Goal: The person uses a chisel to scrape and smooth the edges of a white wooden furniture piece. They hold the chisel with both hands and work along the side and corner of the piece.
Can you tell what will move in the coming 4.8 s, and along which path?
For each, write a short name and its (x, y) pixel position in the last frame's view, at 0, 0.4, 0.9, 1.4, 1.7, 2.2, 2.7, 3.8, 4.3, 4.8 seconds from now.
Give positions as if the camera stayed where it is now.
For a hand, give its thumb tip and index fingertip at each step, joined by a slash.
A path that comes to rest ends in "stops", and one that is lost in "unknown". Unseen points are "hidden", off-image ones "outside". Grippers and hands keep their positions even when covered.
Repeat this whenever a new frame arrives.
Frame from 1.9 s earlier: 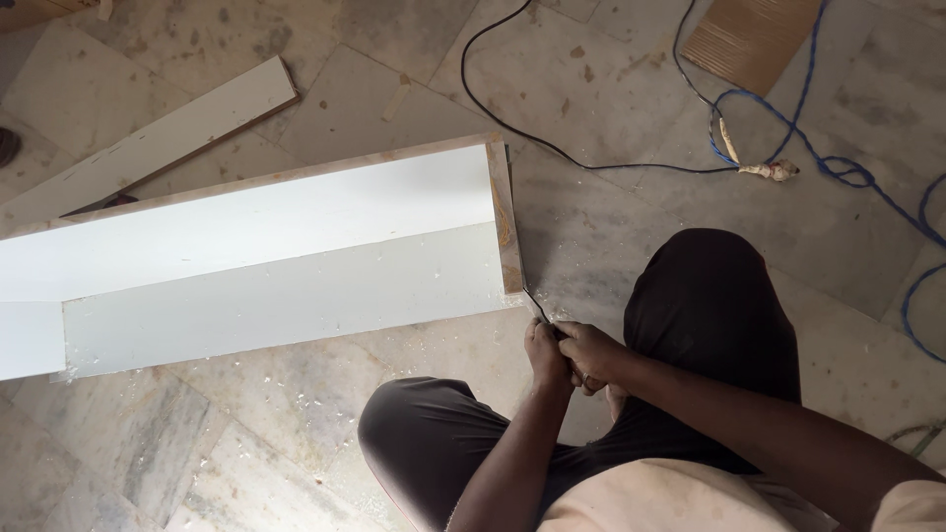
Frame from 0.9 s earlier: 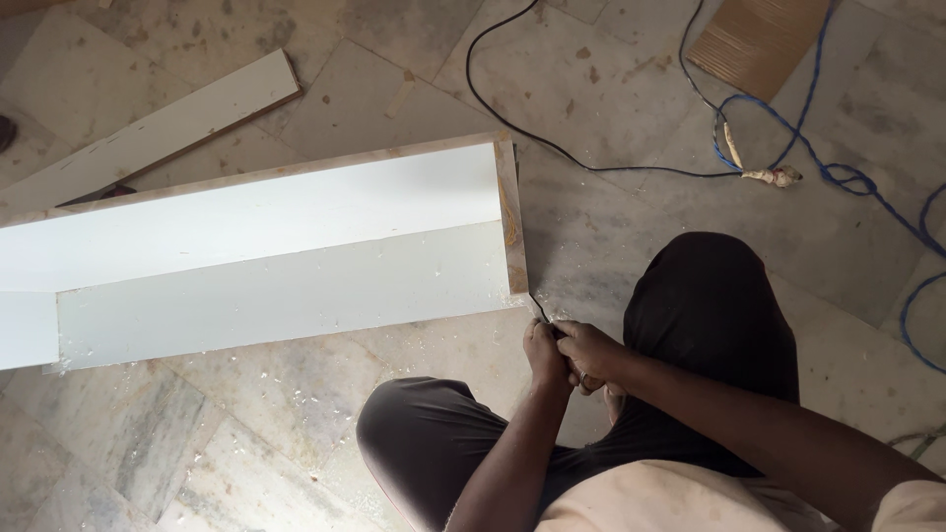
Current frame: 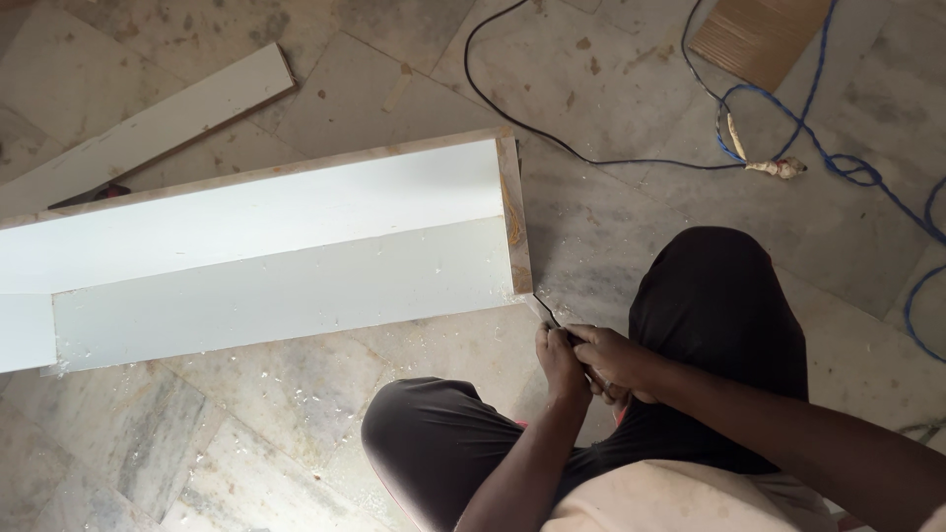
wooden-handled chisel: (568, 338) (566, 334) (564, 334) (567, 334) (577, 351) (580, 352) (576, 348) (572, 356) stops
left hand: (560, 331)/(565, 326) (560, 329)/(566, 324) (557, 327)/(563, 319) (559, 330)/(570, 328) (566, 343)/(577, 342) (573, 339)/(580, 351) (565, 338)/(579, 349) (559, 349)/(575, 353) stops
right hand: (582, 352)/(565, 329) (579, 351)/(562, 330) (577, 348)/(563, 327) (582, 354)/(568, 331) (588, 367)/(581, 347) (594, 362)/(585, 344) (585, 360)/(570, 344) (575, 373)/(569, 350) stops

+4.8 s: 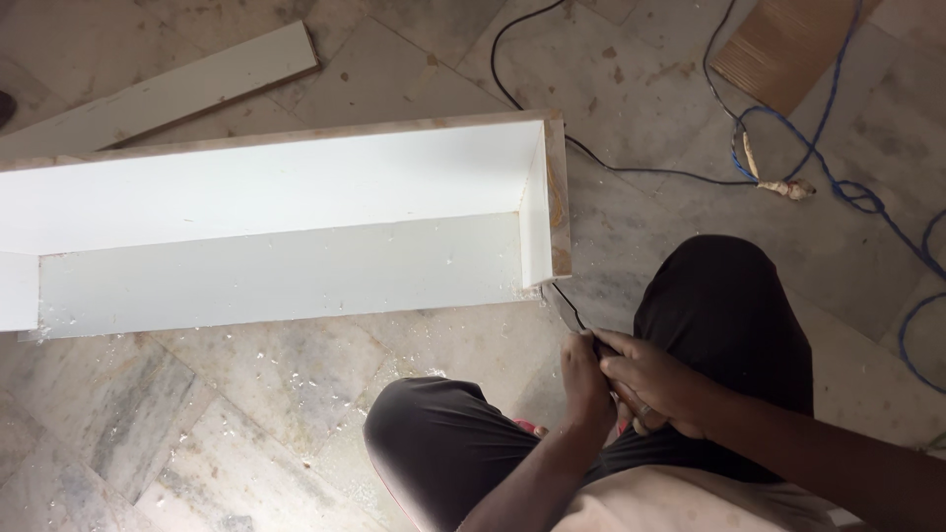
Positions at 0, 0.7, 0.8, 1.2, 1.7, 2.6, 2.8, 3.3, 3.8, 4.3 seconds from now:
wooden-handled chisel: (596, 346) (585, 343) (590, 343) (596, 342) (592, 345) (588, 337) (577, 330) (572, 329) (586, 317) (586, 312)
left hand: (582, 336)/(595, 341) (579, 339)/(594, 345) (579, 339)/(591, 342) (580, 340)/(593, 343) (577, 335)/(594, 341) (574, 330)/(590, 334) (569, 324)/(587, 333) (562, 326)/(581, 334) (541, 298)/(515, 296) (541, 283)/(532, 286)
right hand: (604, 362)/(594, 337) (600, 360)/(591, 337) (600, 360)/(590, 335) (605, 359)/(587, 336) (598, 359)/(585, 336) (601, 351)/(590, 325) (598, 350)/(584, 321) (593, 350)/(578, 328) (581, 332)/(573, 330) (582, 329)/(572, 324)

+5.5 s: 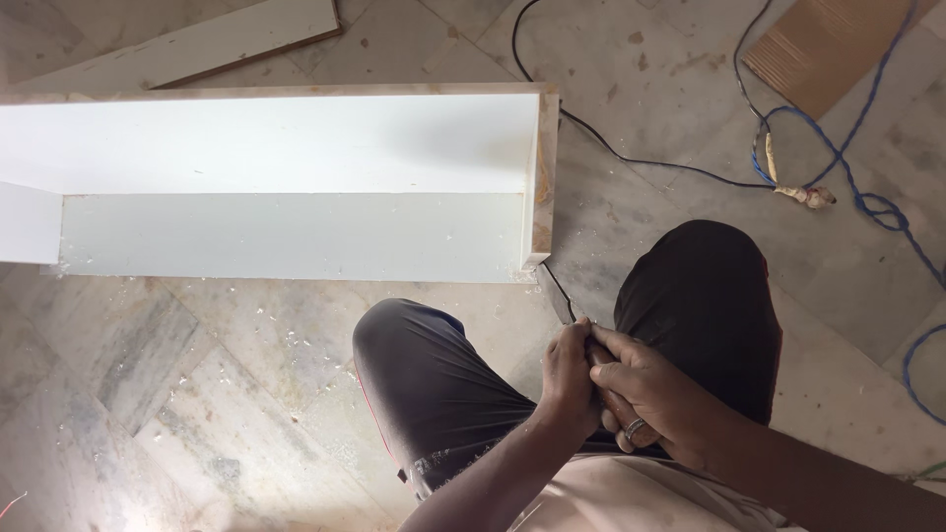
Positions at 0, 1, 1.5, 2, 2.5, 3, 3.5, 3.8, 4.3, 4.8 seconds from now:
wooden-handled chisel: (588, 341) (586, 339) (586, 333) (579, 336) (585, 335) (584, 339) (574, 325) (575, 327) (573, 326) (580, 330)
right hand: (594, 366)/(581, 338) (591, 363)/(586, 335) (589, 360)/(584, 330) (580, 356)/(572, 328) (586, 356)/(577, 327) (581, 351)/(570, 329) (580, 348)/(565, 325) (581, 349)/(566, 326) (582, 348)/(568, 329) (581, 346)/(573, 323)

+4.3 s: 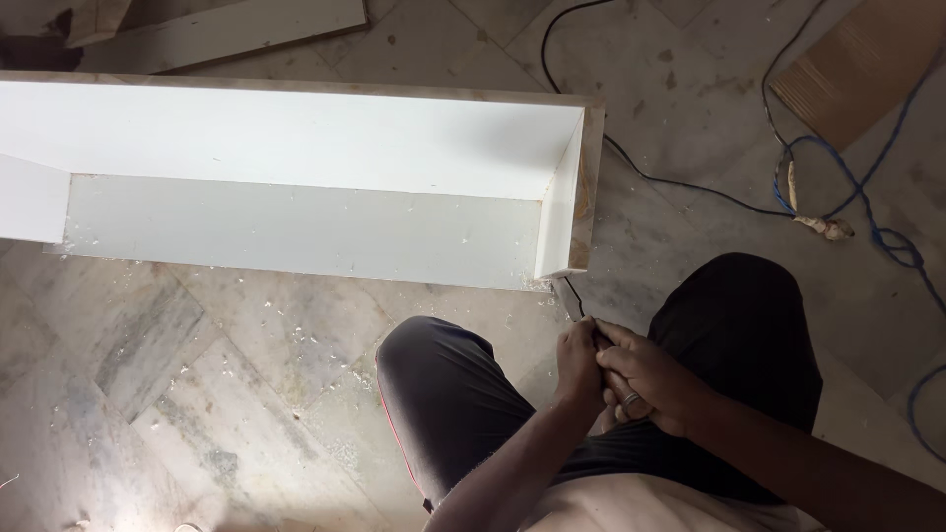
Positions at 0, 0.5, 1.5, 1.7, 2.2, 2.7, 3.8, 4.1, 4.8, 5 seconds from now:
wooden-handled chisel: (597, 335) (603, 339) (583, 328) stops
left hand: (594, 324)/(609, 342) (591, 324)/(604, 340) (575, 314)/(590, 327) (568, 305)/(583, 318) (569, 311)/(586, 325) stops
right hand: (610, 360)/(592, 338) (610, 358)/(597, 332) (590, 346)/(575, 322) (580, 334)/(573, 314) (577, 335)/(562, 324) (586, 338)/(570, 325) (585, 335)/(567, 324) stops

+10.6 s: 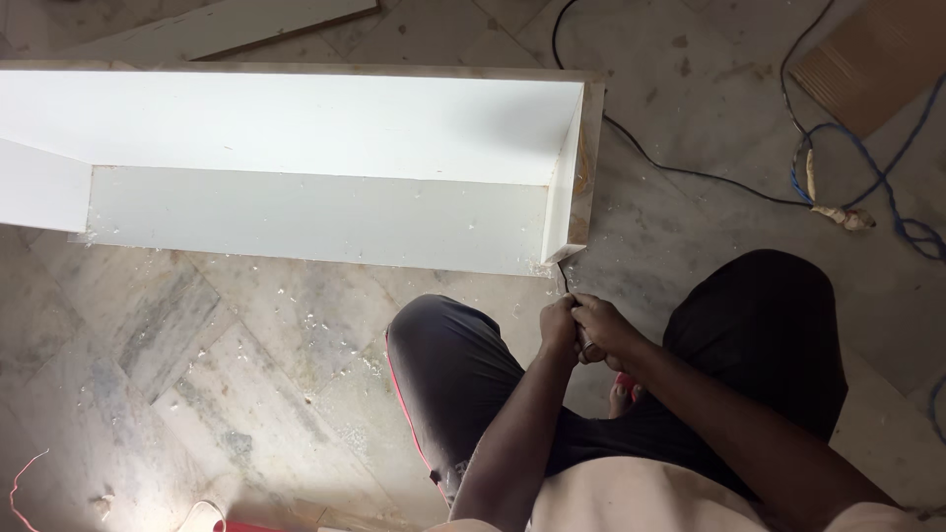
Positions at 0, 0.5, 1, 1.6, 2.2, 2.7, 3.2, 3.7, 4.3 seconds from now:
wooden-handled chisel: (571, 303) (573, 308) (570, 301) (572, 295) (578, 294) (580, 287) (586, 279) (594, 291) (585, 287)
left hand: (571, 297)/(584, 311) (569, 296)/(582, 310) (567, 295)/(580, 309) (567, 287)/(577, 299) (575, 298)/(582, 287) (581, 294)/(569, 274) (582, 284)/(582, 265) (603, 314)/(590, 285) (590, 302)/(584, 284)
right hand: (578, 310)/(561, 311) (582, 312)/(561, 308) (578, 310)/(560, 313) (575, 302)/(564, 306) (582, 294)/(571, 298) (577, 273)/(576, 284) (582, 258)/(578, 270) (602, 294)/(604, 302) (589, 273)/(595, 279)

